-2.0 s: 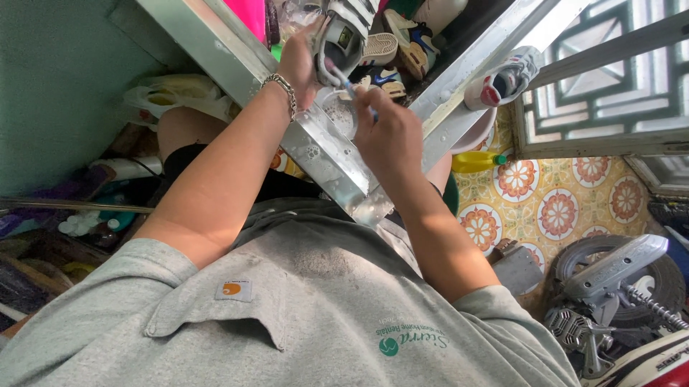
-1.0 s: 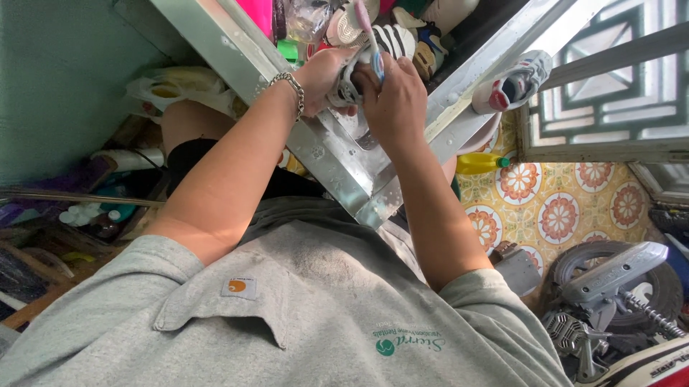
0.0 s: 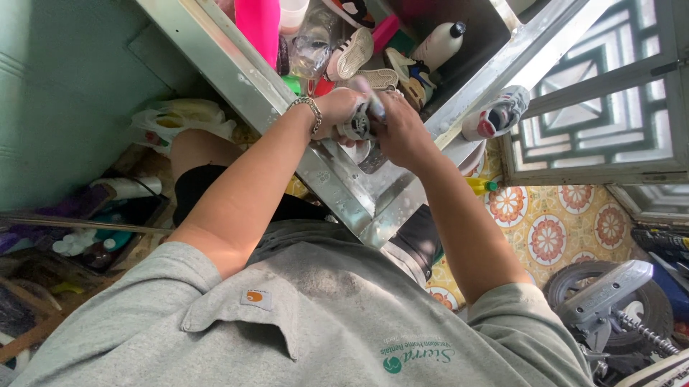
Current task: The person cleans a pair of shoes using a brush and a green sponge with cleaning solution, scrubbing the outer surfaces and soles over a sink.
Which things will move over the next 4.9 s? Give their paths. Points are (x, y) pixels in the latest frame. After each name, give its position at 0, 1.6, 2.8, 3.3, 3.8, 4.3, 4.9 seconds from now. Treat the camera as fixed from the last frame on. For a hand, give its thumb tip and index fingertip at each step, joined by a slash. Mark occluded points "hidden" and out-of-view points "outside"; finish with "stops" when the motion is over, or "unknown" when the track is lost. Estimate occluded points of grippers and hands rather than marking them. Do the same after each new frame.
white sneaker with black stripes: (360, 116) (246, 11) (263, 15) (312, 51) (336, 114) (333, 98) (334, 95)
pink and blue toothbrush: (372, 99) hidden (341, 92) (365, 83) (373, 114) (381, 132) (384, 139)
left hand: (369, 96)/(369, 119) (226, 32)/(243, 21) (238, 24)/(268, 18) (291, 48)/(315, 48) (320, 104)/(340, 130) (312, 96)/(315, 89) (317, 100)/(312, 71)
right hand: (375, 116)/(373, 110) outside (357, 104)/(355, 95) (381, 106)/(375, 92) (380, 126)/(380, 124) (396, 146)/(396, 142) (396, 153)/(396, 146)

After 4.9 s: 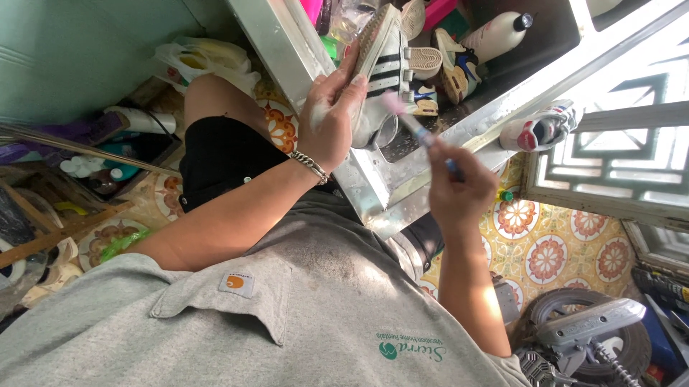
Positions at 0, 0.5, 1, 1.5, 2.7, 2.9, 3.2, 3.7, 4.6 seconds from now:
white sneaker with black stripes: (379, 73) (388, 67) (397, 84) (397, 93) (381, 79) (384, 83) (377, 71) (376, 77) (386, 46)
pink and blue toothbrush: (421, 132) (416, 135) (415, 127) (452, 106) (413, 134) (405, 141) (408, 142) (416, 131) (419, 114)
left hand: (359, 75)/(360, 40) (368, 81)/(366, 41) (374, 91)/(379, 52) (371, 99)/(380, 60) (353, 74)/(362, 74) (358, 78)/(369, 85) (342, 69)/(361, 45) (342, 75)/(364, 52) (352, 49)/(372, 28)
right hand: (430, 150)/(432, 142) (434, 152)/(430, 152) (436, 144)/(434, 144) (454, 134)/(456, 138) (428, 151)/(429, 151) (418, 154)/(421, 159) (423, 160)/(423, 165) (424, 146)/(425, 159) (424, 125)/(422, 135)

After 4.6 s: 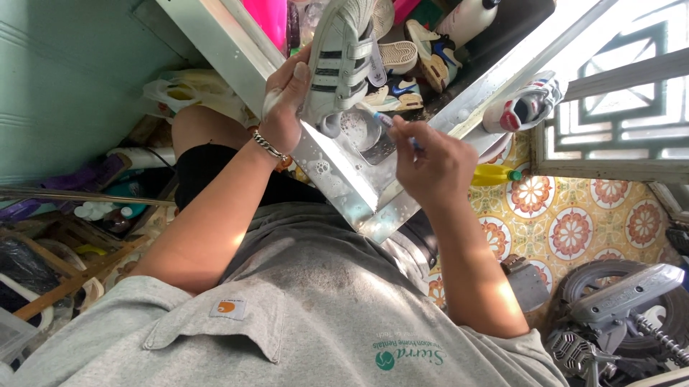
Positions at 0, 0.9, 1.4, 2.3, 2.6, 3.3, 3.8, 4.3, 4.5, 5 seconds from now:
white sneaker with black stripes: (338, 59) (305, 48) (301, 45) (328, 80) (330, 80) (336, 97) stops
pink and blue toothbrush: (384, 119) (355, 131) (356, 129) (364, 130) (381, 139) (404, 137) (401, 151) (389, 147) (402, 143) (395, 166)
left hand: (303, 69)/(323, 43) (268, 50)/(282, 17) (264, 51)/(277, 18) (304, 81)/(329, 99) (308, 84)/(313, 100) (315, 99)/(316, 115) (316, 99)/(314, 113) (315, 101)/(316, 115) (317, 103)/(317, 117) (314, 103)/(310, 115)
right hand: (391, 129)/(392, 139) (371, 146)/(370, 149) (369, 147)/(369, 151) (383, 143)/(383, 142) (399, 152)/(397, 152) (412, 151)/(415, 153) (411, 161)/(413, 166) (401, 160)/(403, 167) (412, 158)/(411, 166) (407, 174)/(407, 181)

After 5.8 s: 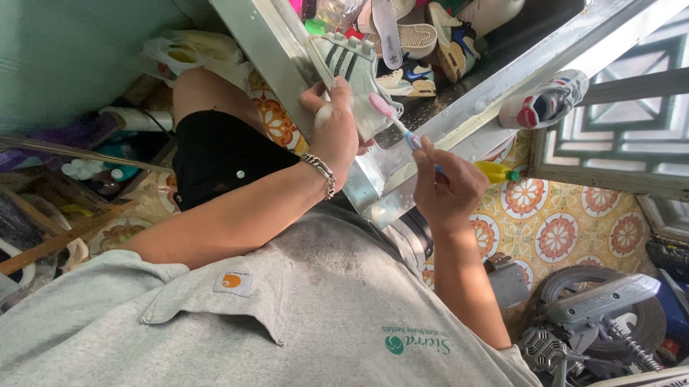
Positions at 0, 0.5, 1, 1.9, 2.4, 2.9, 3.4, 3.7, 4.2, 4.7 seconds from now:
white sneaker with black stripes: (352, 75) (351, 75) (358, 80) (249, 71) (229, 60) (251, 65) (307, 84) (319, 98) (323, 100) (326, 102)
pink and blue toothbrush: (408, 134) (398, 150) (392, 133) outside outside (366, 21) (400, 91) (386, 108) (373, 117) (379, 112)
left hand: (333, 78)/(324, 88) (336, 80)/(328, 76) (336, 91)/(339, 79) (225, 66)/(257, 83) (260, 120)/(199, 62) (265, 116)/(230, 95) (308, 133)/(289, 122) (321, 144)/(301, 138) (327, 145)/(305, 130) (326, 146)/(312, 118)
right hand: (415, 154)/(415, 160) (410, 161)/(411, 162) (402, 156)/(402, 154) outside outside outside (412, 112)/(404, 99) (395, 125)/(395, 114) (381, 134)/(382, 132) (383, 133)/(383, 131)

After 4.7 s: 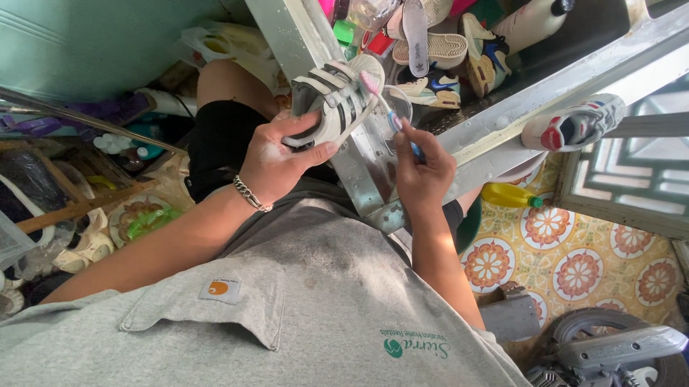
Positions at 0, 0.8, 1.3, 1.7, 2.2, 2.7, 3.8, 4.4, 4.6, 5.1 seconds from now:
white sneaker with black stripes: (339, 100) (338, 96) (341, 98) (344, 101) (342, 100) (342, 97) (347, 101) (340, 119) (335, 120) (345, 127)
pink and blue toothbrush: (392, 116) (380, 125) (377, 124) (369, 135) (371, 134) (367, 144) (372, 131) (421, 86) (425, 89) (452, 114)
left hand: (335, 144)/(324, 115) (345, 151)/(331, 112) (348, 153)/(335, 123) (345, 152)/(329, 112) (345, 150)/(331, 109) (338, 146)/(323, 104) (344, 151)/(331, 100) (285, 142)/(302, 124) (310, 137)/(295, 121) (322, 135)/(314, 130)
right hand: (394, 138)/(394, 136) (381, 144)/(386, 144) (380, 144)/(382, 145) (381, 145)/(381, 143) (385, 145)/(385, 141) (381, 149)/(382, 148) (377, 152)/(377, 152) (418, 116)/(406, 120) (391, 119)/(392, 116) (375, 133)/(402, 131)

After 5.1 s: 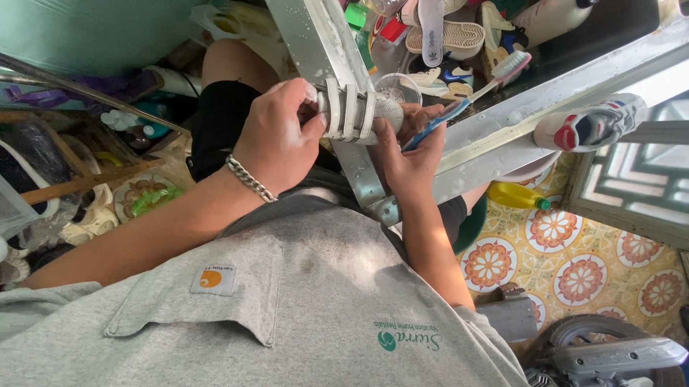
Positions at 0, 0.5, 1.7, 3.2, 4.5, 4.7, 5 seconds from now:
white sneaker with black stripes: (350, 113) (354, 114) (360, 116) (377, 121) (375, 98) stops
pink and blue toothbrush: (463, 104) (449, 86) (382, 115) (398, 125) (381, 148) (402, 134) (402, 152)
left hand: (325, 120)/(318, 114) (346, 103)/(338, 122) (317, 56)/(396, 117) (370, 128)/(378, 120) (360, 127)/(359, 111) (368, 123)/(366, 103) (363, 124)/(359, 106)
right hand: (381, 121)/(409, 120) (428, 119)/(410, 122) (379, 122)/(381, 134) (403, 137)/(406, 136) (388, 167)/(389, 168) (404, 155)/(403, 157) (406, 163)/(401, 169)

